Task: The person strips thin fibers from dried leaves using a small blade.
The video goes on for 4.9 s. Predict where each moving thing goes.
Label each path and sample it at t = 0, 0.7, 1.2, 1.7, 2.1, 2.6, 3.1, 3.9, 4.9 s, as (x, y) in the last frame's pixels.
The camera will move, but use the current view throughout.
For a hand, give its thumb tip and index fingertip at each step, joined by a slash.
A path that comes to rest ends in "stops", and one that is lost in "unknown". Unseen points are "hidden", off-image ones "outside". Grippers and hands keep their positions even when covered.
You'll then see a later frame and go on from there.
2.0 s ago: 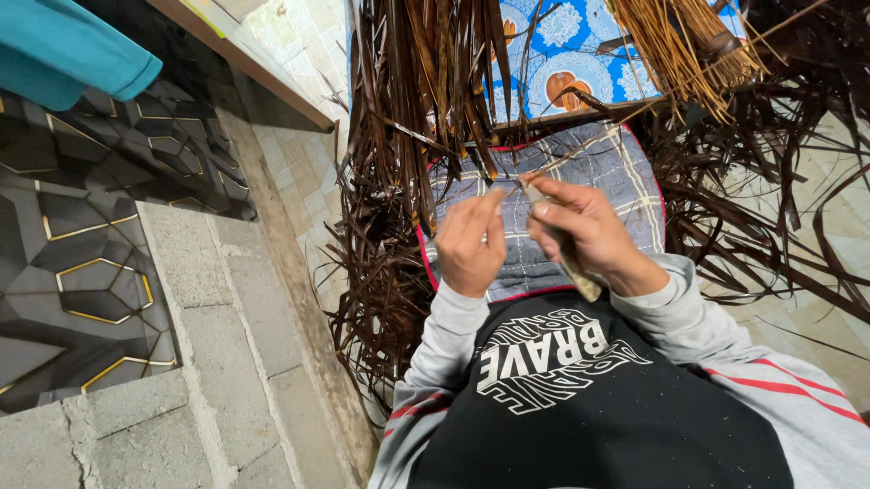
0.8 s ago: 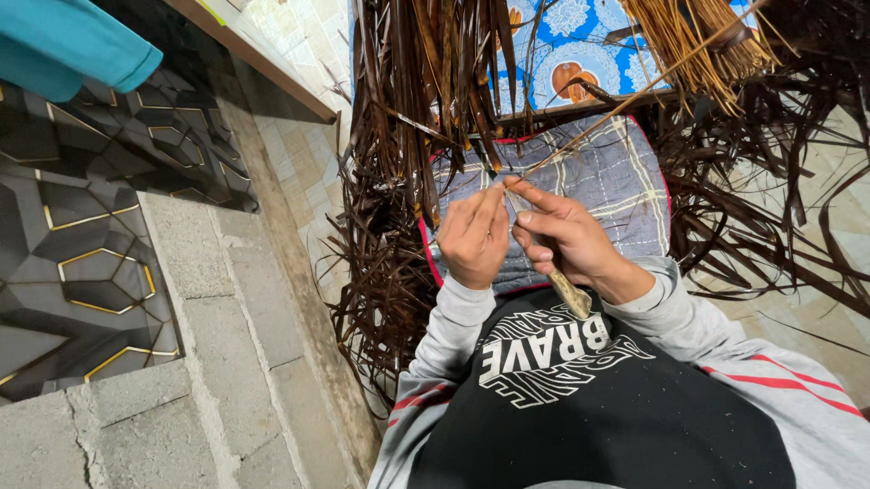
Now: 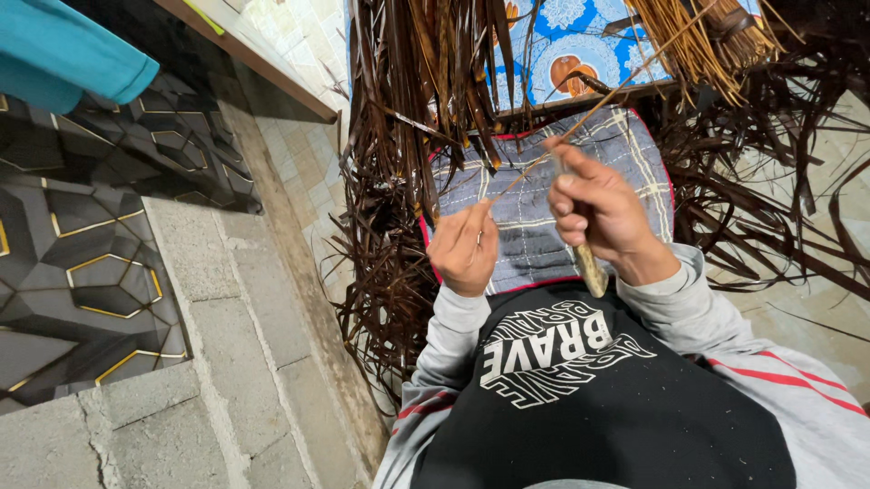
small knife with pale handle: (578, 234) (614, 222) (561, 246) (542, 259) (558, 255) (573, 240) (608, 213) (593, 226) (587, 227)
thin palm leaf midrib: (544, 158) (547, 164) (547, 159) (541, 178) (544, 177) (546, 172) (549, 171) (537, 171) (527, 184)
left hand: (482, 208)/(488, 202) (480, 221)/(485, 217) (485, 204)/(491, 200) (498, 207)/(501, 204) (500, 210)/(505, 207) (484, 220)/(488, 218) (475, 228)/(479, 226) (465, 224)/(468, 218) (482, 221)/(489, 212)
right hand: (565, 181)/(549, 140) (607, 152)/(587, 113) (542, 203)/(520, 164) (524, 221)/(499, 185) (538, 214)/(514, 185) (561, 192)/(542, 155) (604, 163)/(587, 124) (582, 173)/(573, 138) (574, 178)/(564, 145)

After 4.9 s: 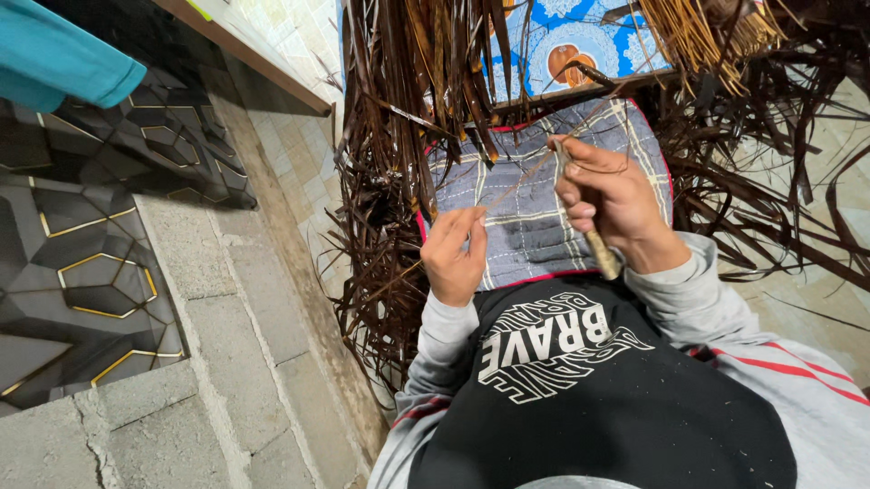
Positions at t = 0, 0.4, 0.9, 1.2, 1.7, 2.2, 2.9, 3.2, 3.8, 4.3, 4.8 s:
small knife with pale handle: (585, 220) (550, 250) (578, 220) (553, 252) (594, 222) (613, 200) (567, 238) (593, 209) (550, 252) (570, 229) (579, 226)
thin palm leaf midrib: (523, 177) (522, 180) (529, 181) (522, 187) (531, 182) (526, 177) (510, 189) (513, 184) (503, 198) stops
left hand: (478, 215)/(484, 206) (493, 200)/(497, 193) (485, 221)/(488, 214) (498, 209)/(505, 203) (486, 228)/(493, 222) (465, 230)/(468, 220) (490, 211)/(494, 202) (467, 226)/(473, 215) (487, 213)/(490, 206) (479, 224)/(483, 219) (470, 222)/(475, 216)
right hand: (571, 171)/(561, 136) (525, 212)/(504, 183) (566, 177)/(553, 145) (529, 216)/(511, 187) (575, 177)/(568, 150) (605, 143)/(605, 111) (544, 194)/(526, 169) (579, 155)/(572, 128) (519, 210)/(500, 184) (551, 182)/(535, 153) (562, 170)/(545, 135)

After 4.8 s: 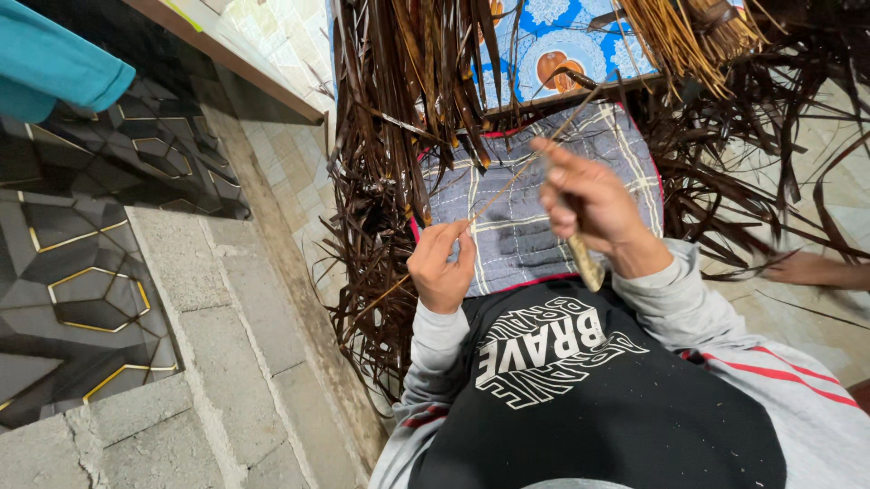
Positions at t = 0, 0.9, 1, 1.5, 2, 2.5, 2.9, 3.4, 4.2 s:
small knife with pale handle: (570, 228) (651, 171) (640, 175) (586, 223) (584, 230) (573, 210) (537, 244) (568, 202) (542, 215)
thin palm leaf midrib: (496, 197) (464, 205) (446, 213) (474, 208) (481, 205) (468, 206) (480, 205) (459, 205) (483, 205)
left hand: (462, 227)/(467, 221) (401, 245)/(404, 240) (409, 239)/(413, 236) (451, 220)/(453, 214) (453, 224)/(456, 221) (452, 227)/(453, 219) (482, 206)/(484, 202) (449, 218)/(450, 212) (480, 227)/(480, 221)
right hand: (551, 174)/(533, 140) (668, 99)/(667, 68) (657, 104)/(655, 70) (574, 177)/(565, 179) (567, 178)/(547, 145) (558, 157)/(548, 127) (507, 211)/(486, 188) (552, 154)/(538, 114) (502, 187)/(479, 168)

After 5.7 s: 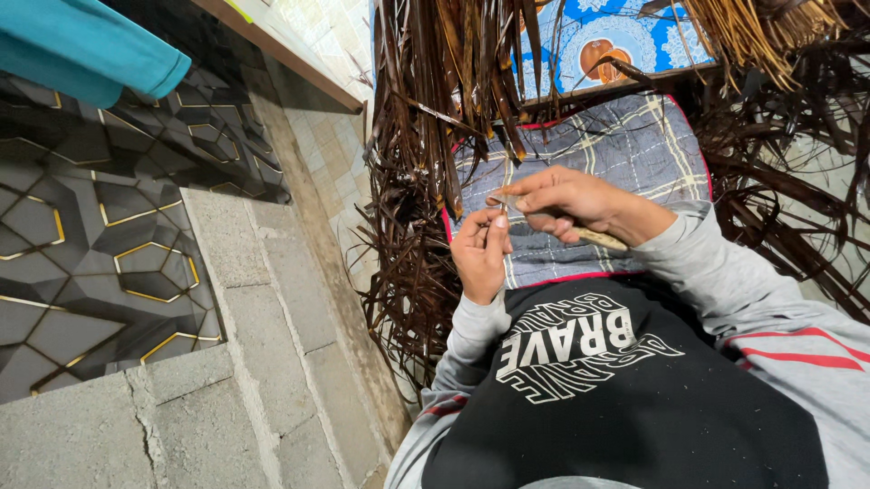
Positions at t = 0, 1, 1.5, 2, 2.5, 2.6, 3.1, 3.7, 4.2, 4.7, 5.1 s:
small knife with pale handle: (564, 225) (595, 242) (589, 241) (589, 237) (585, 238) (587, 239) (585, 238) (581, 240) (580, 227) (588, 207) (591, 188)
thin palm leaf midrib: (506, 197) (548, 179) (546, 187) (540, 186) (534, 184) (536, 183) (547, 198) (541, 183) (548, 194) (540, 202) (536, 196)
left hand: (501, 216)/(503, 211) (550, 194)/(561, 188) (542, 196)/(542, 185) (538, 200)/(524, 180) (541, 201)/(528, 179) (542, 200)/(531, 179) (557, 216)/(565, 207) (542, 204)/(545, 193) (542, 209)/(548, 200) (527, 233)/(533, 223) (513, 251)/(518, 243)
right hand: (524, 206)/(494, 201) (566, 187)/(556, 191) (556, 198)/(560, 199) (561, 198)/(553, 197) (558, 199)/(555, 201) (557, 199)/(556, 201) (558, 200)/(555, 203) (557, 205)/(547, 185) (553, 200)/(544, 187) (561, 177)/(550, 166) (563, 154)/(557, 139)

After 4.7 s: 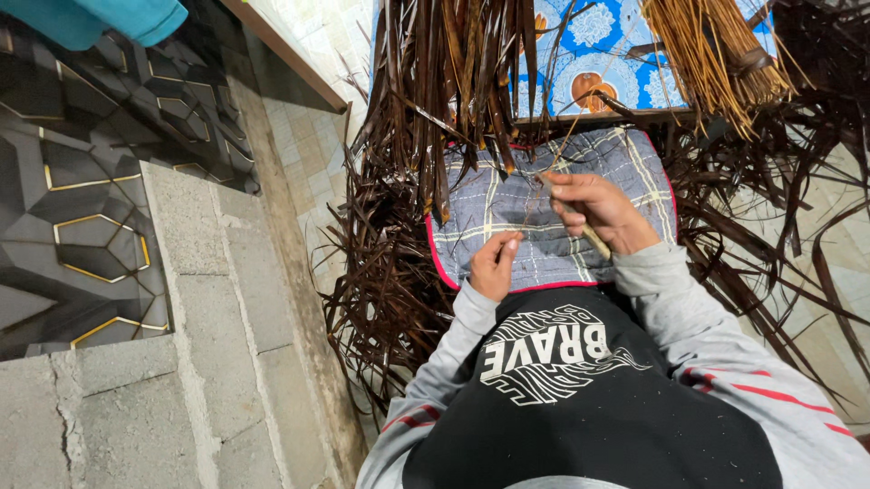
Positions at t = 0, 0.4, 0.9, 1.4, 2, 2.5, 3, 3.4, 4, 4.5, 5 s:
small knife with pale handle: (576, 220) (581, 202) (552, 245) (579, 214) (567, 225) (595, 209) (582, 219) (563, 234) (572, 237) (593, 215) (590, 215)
thin palm leaf midrib: (530, 211) (527, 205) (523, 209) (520, 218) (528, 196) (513, 201) (510, 196) (523, 192) (515, 200) (529, 199) (537, 199)
left hand: (514, 240)/(520, 231) (498, 257)/(503, 250) (508, 225)/(514, 224) (483, 275)/(489, 275) (514, 220)/(520, 214) (468, 248)/(473, 242) (487, 227)/(492, 221) (514, 203)/(518, 195) (492, 233)/(498, 223) (490, 244)/(496, 236) (503, 238)/(511, 231)
right hand: (554, 189)/(545, 176) (559, 167)/(555, 152) (527, 226)/(510, 206) (556, 187)/(546, 170) (551, 197)/(534, 159) (578, 179)/(562, 140) (563, 184)/(547, 149) (545, 206)/(525, 172) (548, 199)/(533, 171) (577, 176)/(567, 144) (574, 183)/(560, 150)

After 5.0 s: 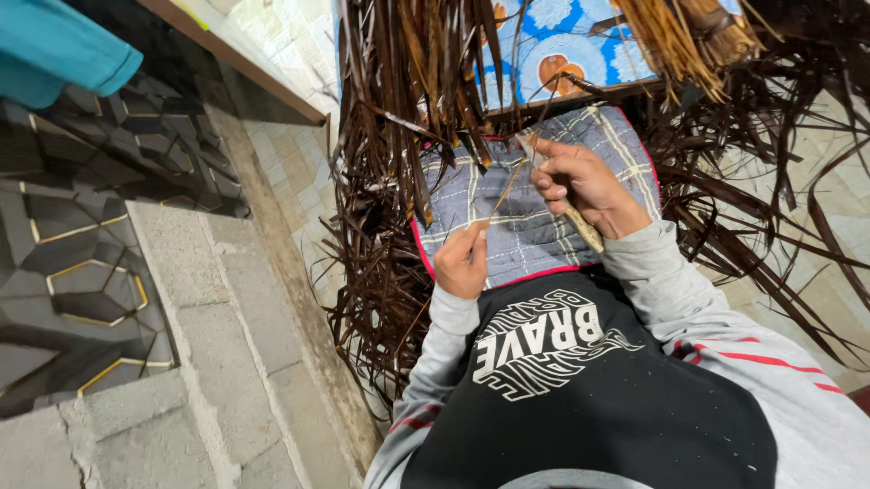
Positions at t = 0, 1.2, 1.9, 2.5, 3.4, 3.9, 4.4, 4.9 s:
small knife with pale handle: (561, 198) (622, 145) (525, 245) (546, 233) (533, 248) (534, 249) (566, 210) (552, 238)
thin palm leaf midrib: (507, 190) (450, 230) (491, 199) (503, 190) (501, 195) (505, 190) (505, 196) (514, 183)
left hand: (480, 232)/(487, 224) (438, 258)/(440, 253) (484, 211)/(487, 210) (482, 232)/(485, 230) (481, 227)/(487, 226) (475, 234)/(481, 226) (468, 248)/(471, 241) (471, 238)/(474, 231)
right hand: (541, 169)/(523, 138) (624, 107)/(634, 74) (496, 212)/(480, 193) (514, 194)/(503, 183) (513, 233)/(484, 207) (513, 234)/(484, 210) (546, 185)/(521, 149) (531, 215)/(502, 184)

